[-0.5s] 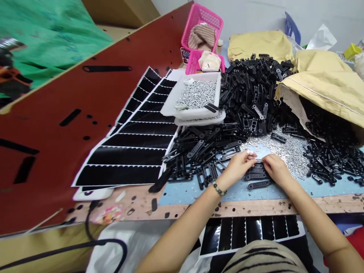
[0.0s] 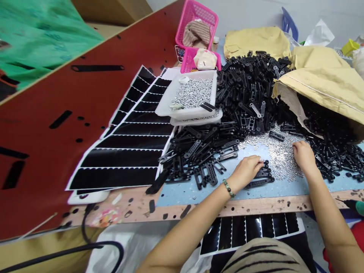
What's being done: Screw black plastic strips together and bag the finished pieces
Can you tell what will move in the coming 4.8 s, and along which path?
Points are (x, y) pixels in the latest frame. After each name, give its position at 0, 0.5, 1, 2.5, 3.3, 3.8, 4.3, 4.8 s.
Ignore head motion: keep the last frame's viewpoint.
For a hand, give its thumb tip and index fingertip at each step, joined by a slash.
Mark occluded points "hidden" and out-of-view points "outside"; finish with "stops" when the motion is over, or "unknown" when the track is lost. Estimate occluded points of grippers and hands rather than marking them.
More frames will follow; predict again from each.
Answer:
green electric screwdriver: (359, 207) (359, 207) (359, 207) (359, 207) (359, 207) (359, 207) outside outside
left hand: (262, 164)/(262, 168) (262, 161)/(262, 166) (261, 170)/(264, 171) (259, 169)/(263, 168) (281, 149)/(281, 153) (278, 148)/(278, 151) (266, 183)/(269, 182) (268, 186)/(272, 178)
right hand: (295, 146)/(291, 144) (291, 146)/(288, 148) (273, 165)/(269, 165) (290, 153)/(287, 152) (324, 188)/(329, 178) outside (363, 209)/outside (345, 196)/(356, 182)

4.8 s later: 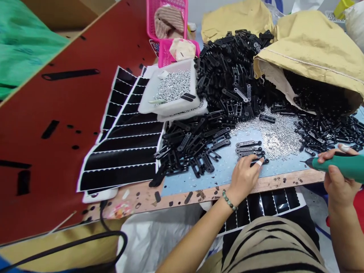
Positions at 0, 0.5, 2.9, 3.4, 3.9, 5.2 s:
green electric screwdriver: (343, 166) (292, 133) hidden (288, 145) (299, 145) outside
left hand: (260, 168)/(264, 160) (257, 165)/(249, 142) (258, 164)/(250, 143) (259, 164)/(250, 143) (259, 164)/(250, 143) (275, 184)/(279, 169)
right hand: (328, 165)/(339, 150) (264, 134)/(269, 128) unknown

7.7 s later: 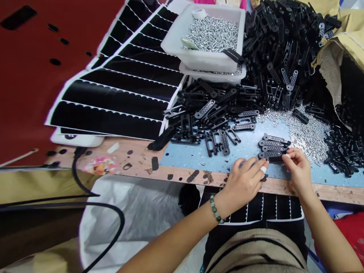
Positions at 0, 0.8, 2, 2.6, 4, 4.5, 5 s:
left hand: (261, 178)/(270, 165) (265, 174)/(273, 160) (260, 171)/(266, 159) (265, 167)/(268, 145) (264, 162)/(270, 149) (263, 160)/(270, 149) (287, 226)/(299, 219)
right hand: (283, 155)/(285, 160) (281, 155)/(287, 162) (275, 153)/(272, 156) (272, 163)/(269, 165) (275, 147)/(274, 149) (290, 158)/(283, 151) (307, 199)/(305, 198)

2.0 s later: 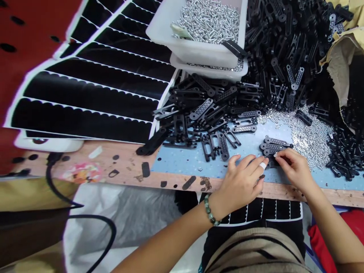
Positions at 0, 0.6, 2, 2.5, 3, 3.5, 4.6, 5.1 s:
left hand: (262, 176)/(269, 164) (268, 174)/(272, 151) (267, 168)/(273, 153) (265, 165)/(273, 152) (287, 228)/(299, 221) (297, 219)/(298, 220) (293, 195)/(298, 191) (315, 206)/(314, 224)
right hand: (278, 158)/(275, 160) (276, 171)/(274, 173) (278, 150)/(277, 152) (293, 163)/(286, 155) (306, 199)/(303, 198) (316, 195)/(316, 191) (295, 191)/(294, 191) (319, 206)/(314, 206)

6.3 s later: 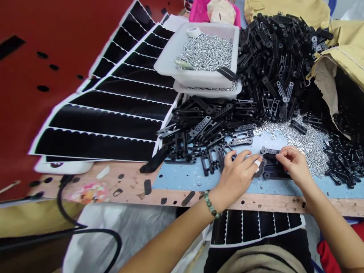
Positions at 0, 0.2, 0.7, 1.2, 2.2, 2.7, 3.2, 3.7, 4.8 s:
bunch of black plastic strips: (275, 165) (275, 165) (275, 165) (275, 165) (276, 165) (269, 171) (276, 181) (268, 173) (269, 169)
left hand: (251, 168)/(264, 161) (251, 169)/(265, 161) (258, 165)/(267, 160) (254, 163)/(267, 154) (271, 173)/(274, 150) (270, 183)/(274, 156) (274, 180)/(279, 183) (267, 177)/(266, 157) (271, 190)/(270, 165)
right hand: (277, 155)/(279, 161) (275, 155)/(278, 162) (272, 157)/(278, 148) (283, 150)/(280, 151) (278, 156)/(278, 145) (268, 179)/(267, 159) (292, 175)/(281, 161) (274, 150)/(273, 158) (294, 176)/(293, 164)

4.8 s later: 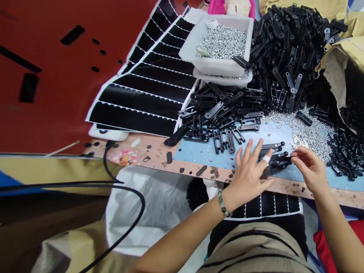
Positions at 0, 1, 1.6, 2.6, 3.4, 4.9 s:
left hand: (271, 172)/(272, 149) (259, 184)/(272, 172) (245, 171)/(256, 154) (253, 182)/(264, 169) (257, 176)/(271, 168) (262, 169)/(267, 160)
right hand: (293, 159)/(293, 149) (281, 165)/(282, 159) (278, 167)/(276, 166) (274, 160)/(274, 162) (264, 174)/(259, 171) (277, 153)/(278, 156)

